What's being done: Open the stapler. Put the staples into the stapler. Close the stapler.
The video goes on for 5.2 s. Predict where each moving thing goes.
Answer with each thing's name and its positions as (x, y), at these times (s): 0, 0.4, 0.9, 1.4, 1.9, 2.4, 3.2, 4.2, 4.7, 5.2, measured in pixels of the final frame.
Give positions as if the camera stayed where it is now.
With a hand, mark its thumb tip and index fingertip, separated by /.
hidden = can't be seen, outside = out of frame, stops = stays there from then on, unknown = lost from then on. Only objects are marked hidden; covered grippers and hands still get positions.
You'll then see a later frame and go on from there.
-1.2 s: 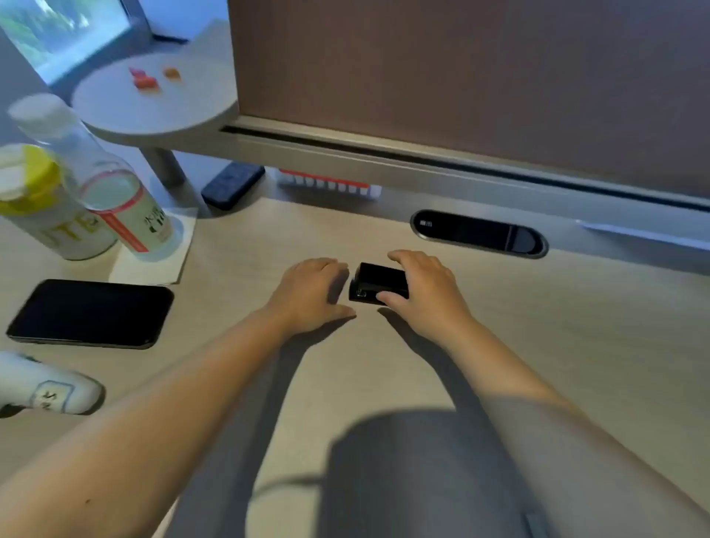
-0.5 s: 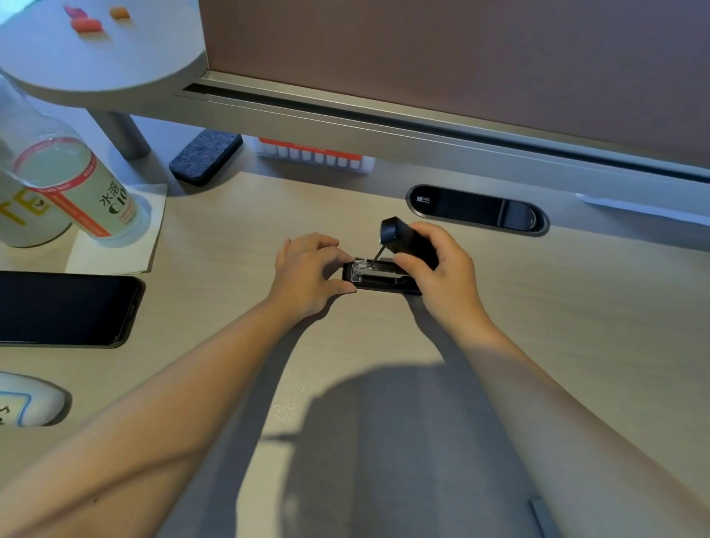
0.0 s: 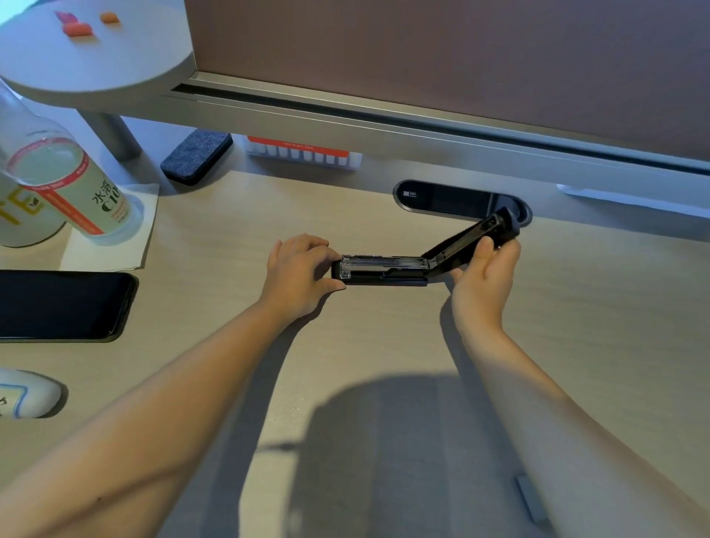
black stapler: (408, 266) (413, 279) (441, 358) (445, 423) outside outside outside outside outside outside
strip of silver staples: (530, 498) (530, 498) (522, 500) (513, 502) outside outside outside hidden hidden hidden
left hand: (342, 281)/(337, 257) (344, 297)/(336, 272) (368, 378)/(360, 345) (372, 446)/(361, 404) outside/(362, 499) outside outside/(358, 535) outside/(314, 488) (313, 533)/(309, 483) (323, 528)/(316, 476)
right hand: (485, 237)/(483, 226) (477, 265)/(471, 269) (480, 472)/(504, 425) (523, 509)/(519, 491) outside outside outside outside/(481, 530) outside/(550, 537) outside/(445, 516)

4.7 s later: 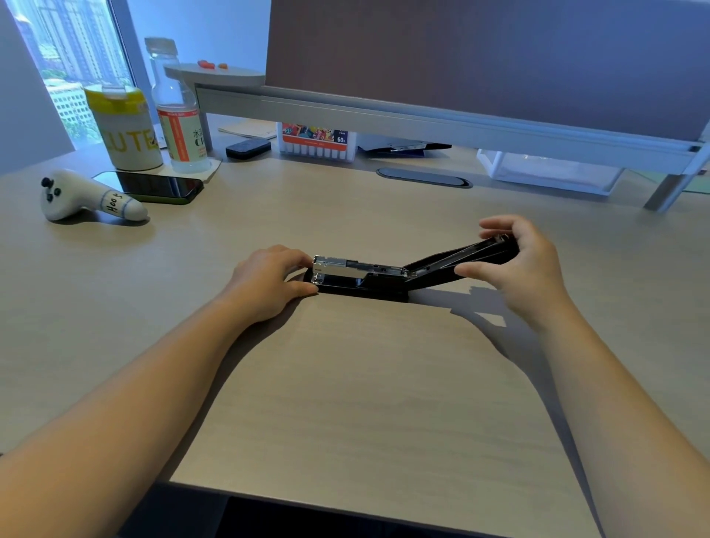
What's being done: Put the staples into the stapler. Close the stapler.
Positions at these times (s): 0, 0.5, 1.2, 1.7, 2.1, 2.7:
black stapler: (388, 280) (381, 274) (367, 267) (370, 271) (370, 268) (373, 227)
left hand: (316, 283)/(315, 262) (324, 279)/(320, 258) (339, 267)/(326, 256) (340, 248)/(334, 261) (340, 278)/(333, 261) (343, 232)/(336, 221)
right hand: (453, 266)/(472, 222) (402, 228)/(402, 203) (375, 277)/(385, 239) (386, 285)/(396, 252) (393, 290)/(411, 261) (398, 241)/(407, 232)

